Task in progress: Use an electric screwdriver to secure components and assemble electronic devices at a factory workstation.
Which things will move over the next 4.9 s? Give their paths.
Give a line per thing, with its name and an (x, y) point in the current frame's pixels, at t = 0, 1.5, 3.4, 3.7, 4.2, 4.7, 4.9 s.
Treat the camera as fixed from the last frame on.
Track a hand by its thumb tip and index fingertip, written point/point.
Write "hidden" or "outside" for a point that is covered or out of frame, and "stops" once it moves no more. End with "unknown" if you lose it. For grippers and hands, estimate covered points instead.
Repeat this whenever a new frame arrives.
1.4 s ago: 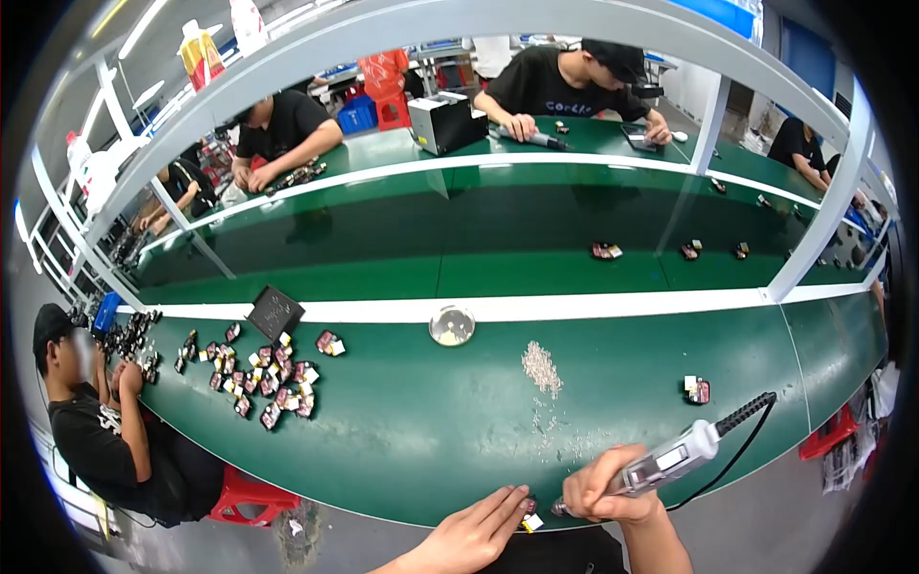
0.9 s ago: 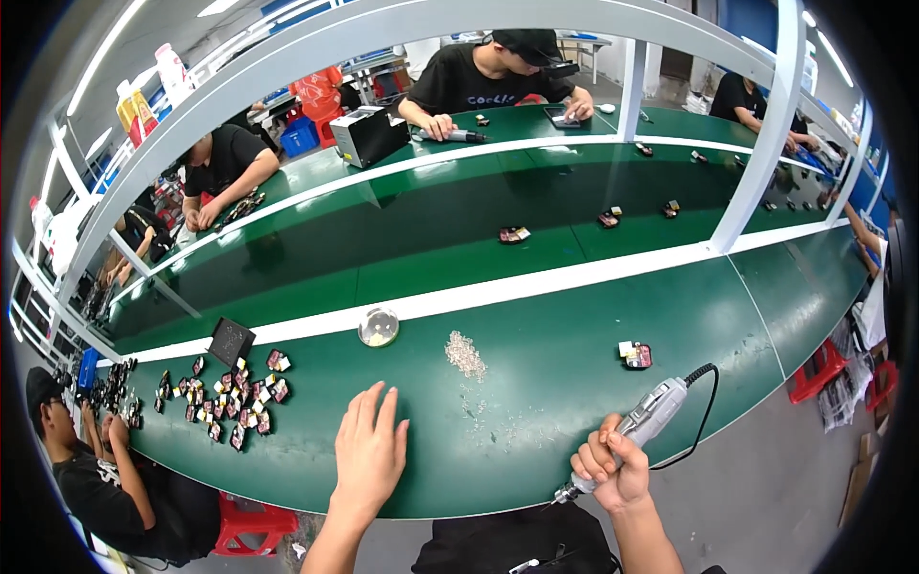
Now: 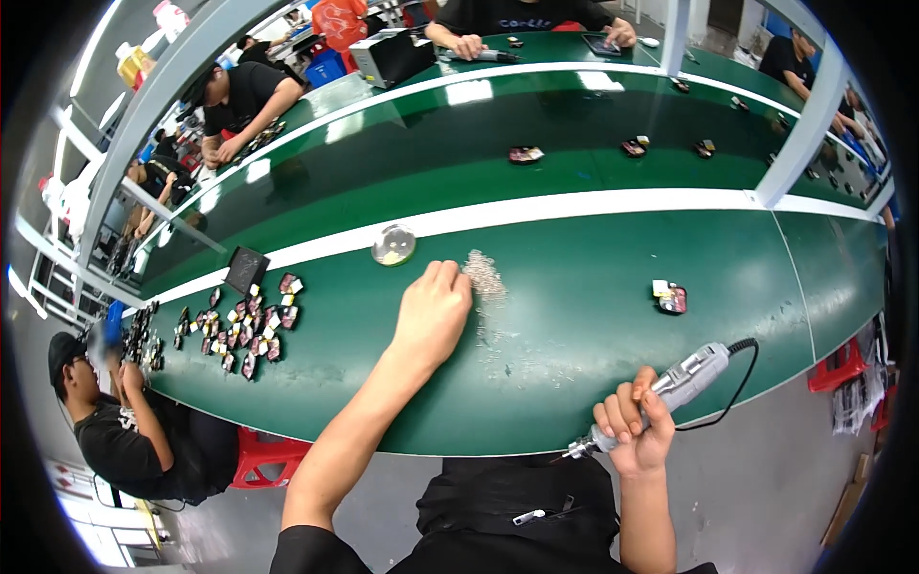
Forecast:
grey electric screwdriver: (666, 393) (629, 403) (683, 402) (681, 399) (656, 408) (522, 432) (520, 430)
black and red electronic module: (526, 154) hidden (459, 168) (458, 205) (453, 359) (444, 402) (445, 406)
left hand: (467, 290)/(463, 288) (525, 430)/(532, 435) (465, 187)/(447, 167) (450, 176)/(439, 155) (436, 384)/(458, 346) (450, 426)/(453, 404) (457, 438)/(460, 417)
right hand: (653, 392)/(646, 397) (683, 357)/(660, 370) (690, 384)/(681, 392) (685, 385)/(674, 391) (654, 400)/(645, 408) (489, 433)/(491, 435) (488, 427)/(490, 431)

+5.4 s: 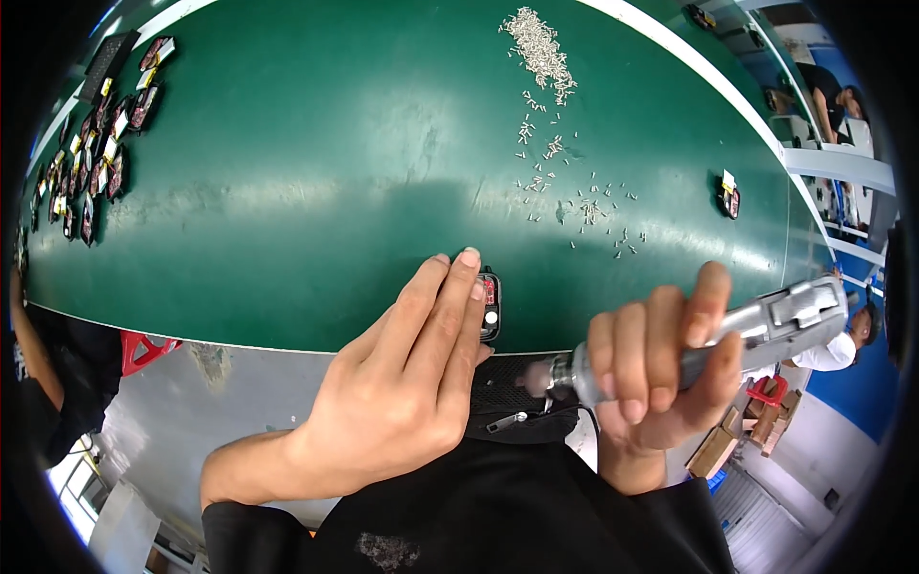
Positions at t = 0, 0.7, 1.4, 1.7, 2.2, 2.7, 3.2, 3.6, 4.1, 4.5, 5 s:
grey electric screwdriver: (704, 346) (673, 264) (731, 303) (756, 272) (781, 304) (770, 320) (750, 311) (742, 301) (743, 305) (739, 327) hidden
left hand: (447, 347)/(460, 296) (450, 336)/(459, 293) (446, 340)/(459, 296) (452, 333)/(466, 291) (387, 192)/(415, 123) (479, 169)/(504, 141) (493, 174)/(509, 155) (435, 200)/(453, 182) (466, 304)/(472, 295) (513, 341)/(526, 344) (533, 346)/(543, 368)
right hand: (741, 345)/(701, 326) (806, 234)/(717, 244) (658, 281)/(650, 281) (625, 275)/(631, 257) (809, 294)/(788, 286) (793, 306)/(776, 304) (781, 287)/(762, 290) (769, 270)/(750, 275) (791, 279)/(772, 282) (812, 297)/(797, 304) unknown

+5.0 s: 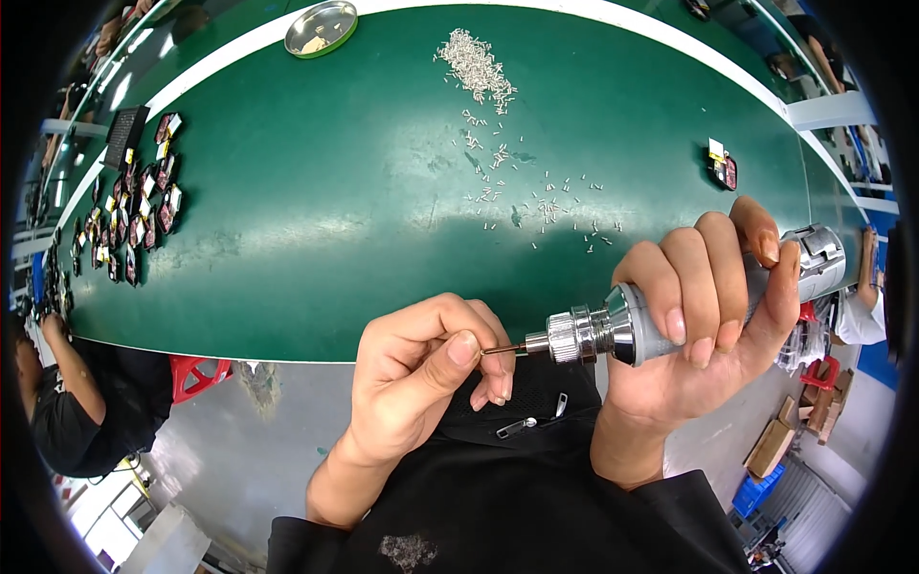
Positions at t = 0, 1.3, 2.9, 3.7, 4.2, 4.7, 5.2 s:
grey electric screwdriver: hidden (730, 264) (558, 335) (579, 213) (580, 226) (588, 247) (595, 242)
black and red electronic module: hidden outside (474, 298) (493, 316) stops
left hand: (464, 340)/(492, 363) outside (432, 326)/(434, 284) (427, 324)/(435, 286) (432, 319)/(436, 288) (437, 331)/(442, 283) (433, 333)/(439, 281)

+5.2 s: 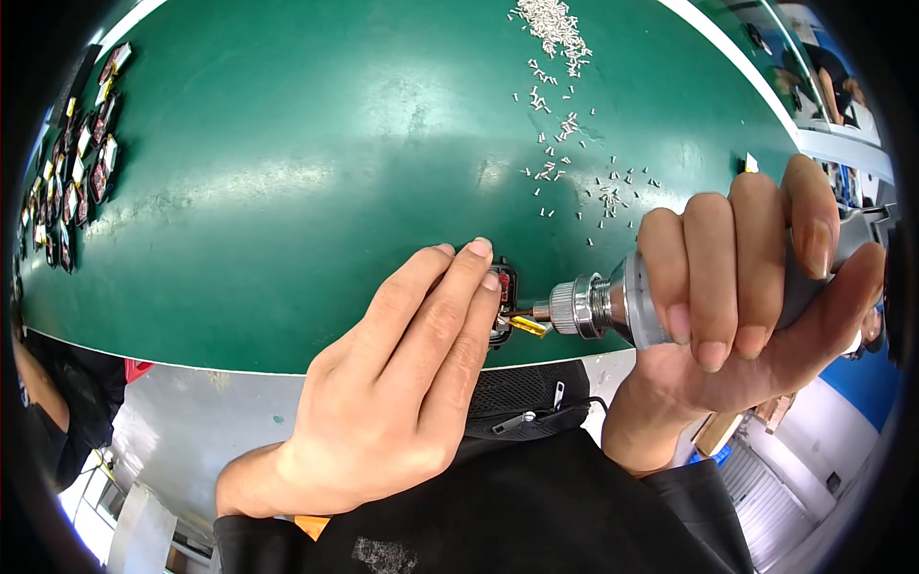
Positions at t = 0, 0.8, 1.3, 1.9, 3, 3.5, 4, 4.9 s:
grey electric screwdriver: (732, 290) (684, 304) (688, 301) (670, 292) (710, 275) (706, 279) (712, 278) (701, 272)
left hand: (450, 337)/(474, 279) (466, 338)/(478, 282) (455, 351)/(482, 286) (459, 350)/(481, 283) (471, 331)/(480, 279) stops
right hand: (876, 253)/(816, 265) (813, 236)/(774, 266) (821, 240)/(783, 261) (800, 219)/(760, 250) (859, 270)/(807, 247) (857, 273)/(810, 255) (858, 277)/(813, 253) (852, 269)/(805, 249)

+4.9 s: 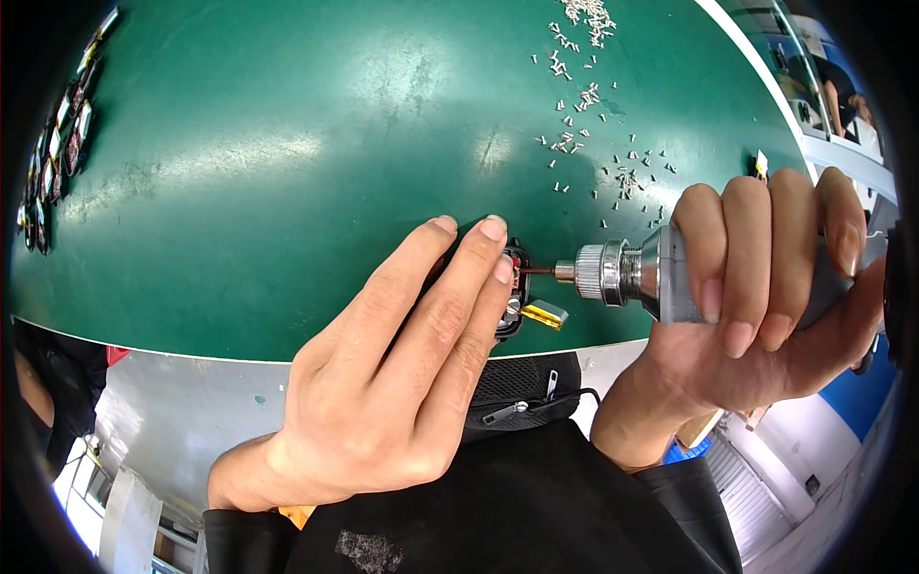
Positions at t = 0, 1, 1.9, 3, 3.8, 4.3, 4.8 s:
grey electric screwdriver: (740, 274) hidden (760, 295) (780, 314) (794, 360) (786, 334) (768, 273)
left hand: (464, 318)/(483, 260) (435, 319)/(480, 264) outside (507, 227)/(497, 233) (594, 373)/(590, 376) (583, 317)/(590, 326) (473, 122)/outside
right hand: (883, 291)/(846, 264) (863, 366)/(809, 243) (767, 277)/(750, 283) (804, 280)/(794, 291) (862, 339)/(854, 346) (847, 310)/(838, 317) (805, 242)/(795, 246)

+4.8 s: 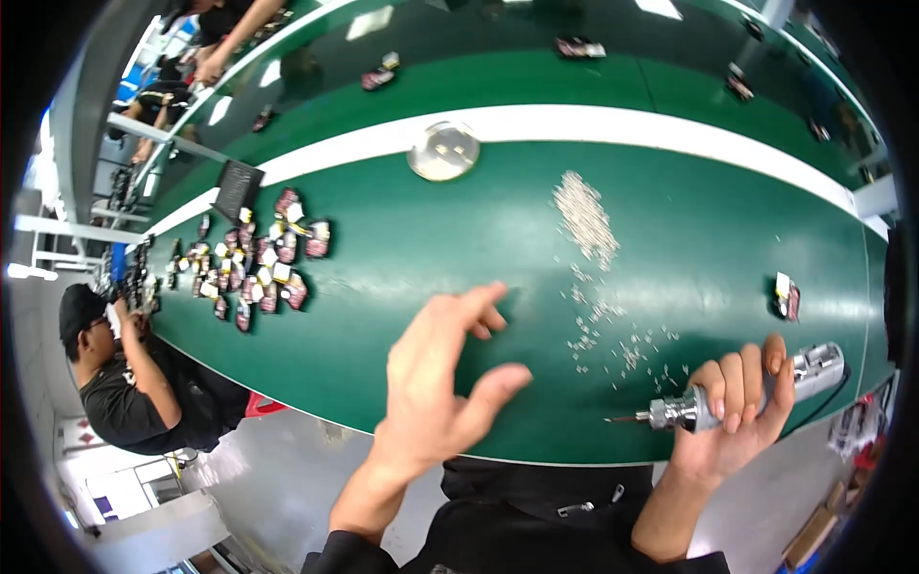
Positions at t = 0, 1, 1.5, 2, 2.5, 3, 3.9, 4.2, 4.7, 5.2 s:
grey electric screwdriver: (747, 395) (737, 399) (728, 452) (726, 465) (723, 461) (720, 459) (622, 475) (624, 469) (680, 417) (646, 410)
black and red electronic module: (264, 119) (281, 145) (409, 270) (404, 276) (415, 317) (434, 330) (555, 436) (547, 426) (534, 413) (517, 406)
left hand: (514, 350)/(485, 284) (289, 148)/(285, 133) (411, 281)/(424, 255) (409, 283)/(419, 241) (397, 341)/(413, 295) (424, 334)/(424, 319) (534, 427)/(539, 408) (536, 435)/(536, 412) (519, 431)/(536, 410) (525, 425)/(538, 409)
right hand: (789, 355)/(773, 364) (761, 367)/(749, 376) (758, 418)/(742, 429) (759, 432)/(744, 443) (759, 429)/(744, 441) (756, 426)/(740, 438) (575, 471)/(576, 466) (592, 469)/(588, 465) (779, 397)/(718, 404) (720, 411)/(673, 408)

